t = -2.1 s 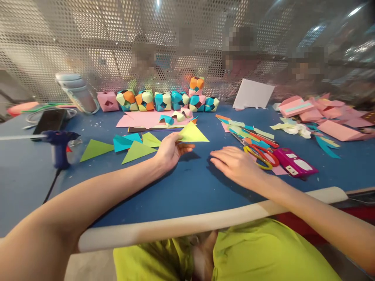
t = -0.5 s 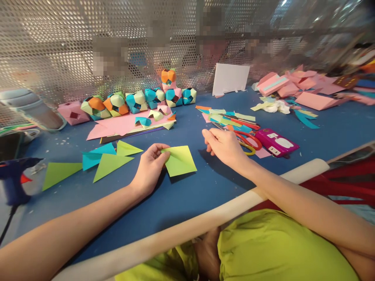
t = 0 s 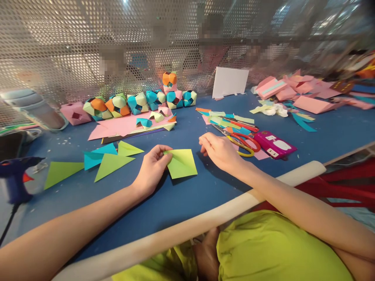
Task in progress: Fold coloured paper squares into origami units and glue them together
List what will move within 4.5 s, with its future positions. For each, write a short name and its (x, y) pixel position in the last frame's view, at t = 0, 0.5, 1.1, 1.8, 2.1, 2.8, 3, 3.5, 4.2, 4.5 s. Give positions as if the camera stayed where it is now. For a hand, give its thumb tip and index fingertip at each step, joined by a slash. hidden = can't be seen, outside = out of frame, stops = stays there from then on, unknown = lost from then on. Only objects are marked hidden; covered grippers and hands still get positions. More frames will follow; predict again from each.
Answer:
light green paper square: (182, 164) (183, 166) (182, 166) (183, 161) (183, 159) (191, 172) (192, 172) (188, 177) (186, 181) (186, 181)
left hand: (174, 153)/(173, 152) (176, 155)/(174, 154) (176, 155)/(175, 154) (176, 152)/(172, 148) (177, 160)/(177, 151) (180, 169)/(184, 158) (179, 173)/(186, 157) (178, 169)/(182, 158) (172, 170)/(174, 173) (173, 171)/(174, 174)
right hand: (201, 140)/(201, 147) (201, 142)/(198, 145) (211, 135)/(213, 140) (189, 155)/(194, 158) (191, 154)/(192, 151) (193, 164)/(184, 158) (195, 165)/(187, 162) (195, 172)/(187, 165) (195, 175)/(189, 183) (195, 179)/(191, 188)

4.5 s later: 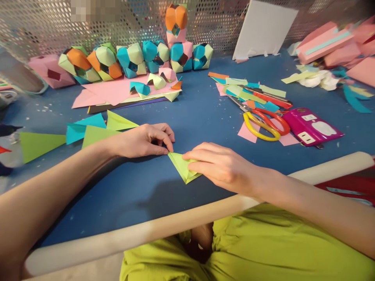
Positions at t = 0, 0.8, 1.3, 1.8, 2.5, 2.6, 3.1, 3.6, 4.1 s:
light green paper square: (186, 166) (185, 168) (186, 169) (186, 172) (186, 173) (186, 173) (187, 170) (192, 170) (192, 174)
left hand: (171, 153)/(172, 156) (170, 153)/(172, 157) (174, 159)/(174, 162) (184, 176)/(172, 176) (184, 175)/(173, 179) (184, 175)/(174, 179) (184, 177)/(177, 168) (183, 175)/(181, 172) (185, 171)/(182, 178)
right hand: (198, 165)/(192, 173) (192, 172)/(191, 177) (191, 173)/(192, 176) (190, 174)/(193, 177) (191, 173)/(193, 175) (191, 173)/(193, 175) (201, 169)/(196, 175) (217, 169)/(211, 175) (202, 168)/(197, 175)

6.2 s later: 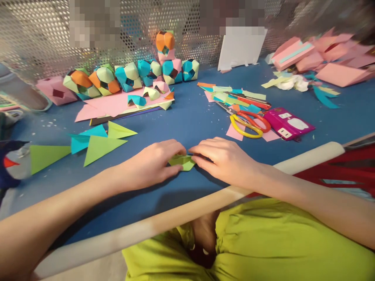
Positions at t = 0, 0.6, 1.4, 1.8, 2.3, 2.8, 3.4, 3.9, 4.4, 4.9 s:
light green paper square: (183, 162) (183, 150) (190, 151) (186, 160) (184, 161) (185, 162) (186, 162) (179, 172) (182, 161) (185, 149)
left hand: (178, 165)/(185, 160) (177, 143)/(172, 147) (172, 147)/(173, 151) (171, 149)/(173, 151) (166, 148)/(172, 150) (178, 148)/(173, 151) (179, 149)/(174, 150) (181, 158)/(180, 158) (187, 157)/(183, 156) (180, 148)/(183, 143)
right hand: (194, 157)/(190, 156) (197, 150)/(197, 121) (201, 152)/(191, 128) (200, 153)/(185, 152) (198, 162)/(189, 165) (197, 165)/(189, 165) (202, 166)/(204, 168) (188, 174)/(189, 171) (194, 152)/(191, 155) (195, 146)/(188, 133)

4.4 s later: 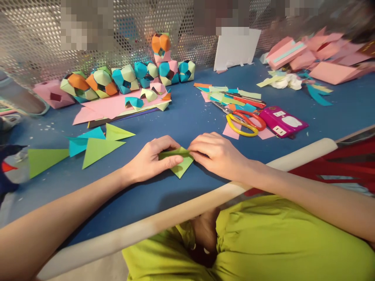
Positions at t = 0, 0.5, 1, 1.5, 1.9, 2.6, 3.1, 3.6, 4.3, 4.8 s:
light green paper square: (179, 161) (182, 149) (180, 150) (182, 152) (181, 152) (182, 155) (181, 151) (180, 144) (176, 148) (176, 148)
left hand: (184, 157)/(181, 156) (177, 148)/(180, 144) (181, 143)/(180, 148) (181, 148)/(179, 142) (179, 150)/(175, 146) (174, 147)/(175, 149) (177, 143)/(172, 142) (173, 138)/(174, 138) (176, 143)/(168, 141) (177, 142)/(168, 142)
right hand: (191, 151)/(189, 155) (192, 145)/(185, 133) (191, 147)/(185, 130) (193, 145)/(187, 125) (191, 144)/(187, 126) (191, 146)/(185, 131) (190, 145)/(190, 145) (187, 141)/(191, 141) (186, 146)/(187, 144) (187, 145)/(188, 142)

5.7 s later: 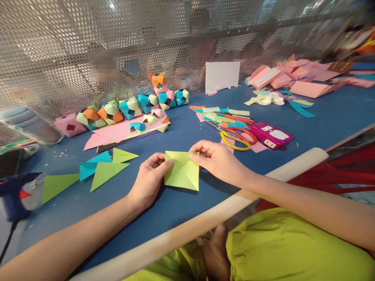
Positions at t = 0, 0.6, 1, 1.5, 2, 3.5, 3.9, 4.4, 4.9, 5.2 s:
light green paper square: (182, 169) (188, 175) (190, 180) (192, 181) (192, 179) (189, 169) (190, 176) (190, 177) (187, 168) (182, 160)
left hand: (176, 161)/(171, 163) (182, 181)/(187, 166) (175, 180)/(182, 177) (175, 178)/(178, 187) (184, 185)/(183, 175) (174, 170)/(175, 171) (171, 170)/(175, 172) (175, 177)/(186, 174) (178, 170)/(179, 159) (177, 160)/(171, 150)
right hand: (190, 157)/(191, 159) (197, 166)/(185, 162) (199, 169)/(182, 169) (206, 166)/(197, 172) (210, 164)/(204, 167) (201, 166)/(185, 148) (200, 169)/(182, 160) (202, 167)/(189, 166) (201, 161)/(193, 157) (197, 160)/(190, 154)

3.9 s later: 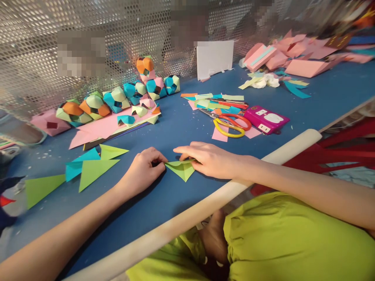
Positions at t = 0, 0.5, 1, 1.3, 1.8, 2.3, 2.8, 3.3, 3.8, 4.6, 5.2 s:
light green paper square: (182, 168) (183, 169) (179, 160) (173, 152) (174, 160) (174, 164) (175, 166) (174, 169) (175, 170) (174, 175) (171, 165)
left hand: (162, 163)/(167, 165) (167, 171)/(178, 167) (169, 163)/(170, 152) (166, 153)/(161, 142) (171, 159)/(164, 146) (174, 163)/(172, 155) (171, 162)/(171, 160) (171, 166)/(171, 158) (166, 163)/(171, 153) (170, 161)/(174, 164) (162, 156)/(165, 158)
right hand: (193, 160)/(173, 152) (194, 158)/(182, 158) (193, 152)/(184, 148) (189, 151)/(181, 146) (182, 155)/(183, 156) (180, 158)/(175, 152) (181, 158)/(172, 150) (180, 161)/(170, 156) (181, 158)/(174, 145) (172, 159)/(169, 150) (182, 156)/(174, 140)

